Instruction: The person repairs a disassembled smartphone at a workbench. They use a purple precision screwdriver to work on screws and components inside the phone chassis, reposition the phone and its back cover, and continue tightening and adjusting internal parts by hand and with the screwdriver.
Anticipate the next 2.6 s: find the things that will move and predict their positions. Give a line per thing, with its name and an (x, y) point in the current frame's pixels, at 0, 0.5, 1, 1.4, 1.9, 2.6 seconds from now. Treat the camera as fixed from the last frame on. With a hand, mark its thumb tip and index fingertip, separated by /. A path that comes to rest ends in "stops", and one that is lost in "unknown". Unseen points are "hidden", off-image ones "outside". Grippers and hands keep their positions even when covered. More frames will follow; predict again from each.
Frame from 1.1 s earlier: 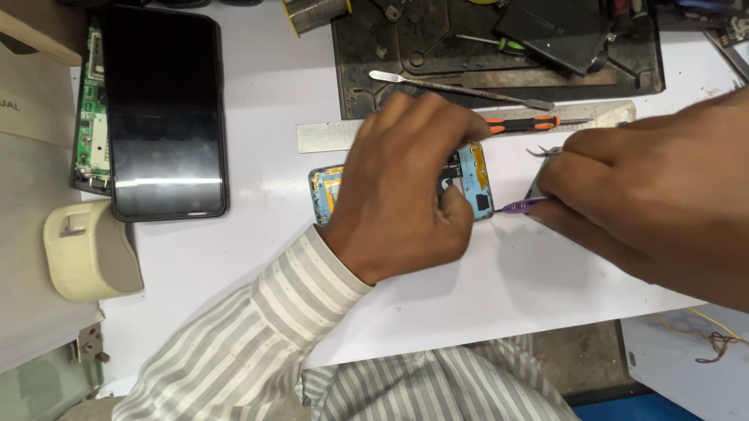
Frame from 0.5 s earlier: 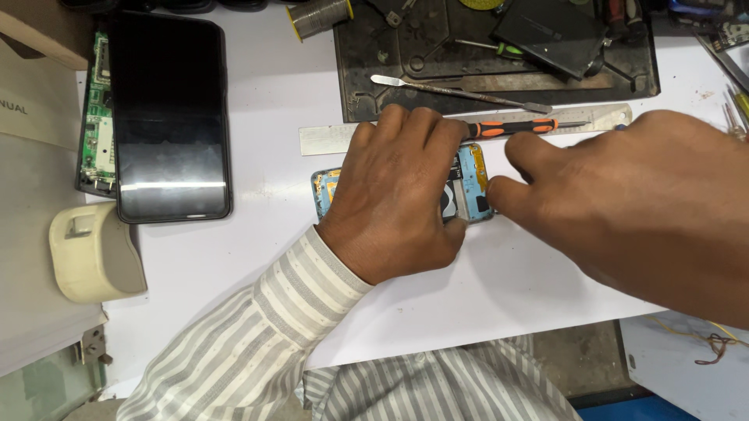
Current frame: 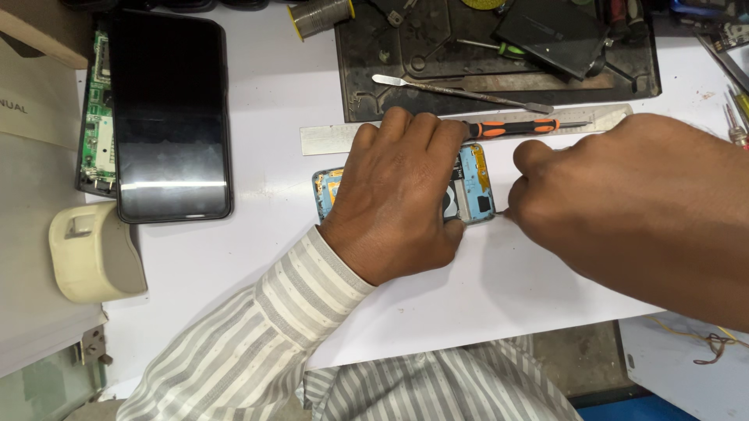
right hand: (593, 220)/(576, 207) (591, 218)/(575, 202) (581, 217)/(552, 191) (574, 219)/(565, 204) (582, 224)/(574, 208) (573, 223)/(571, 214)

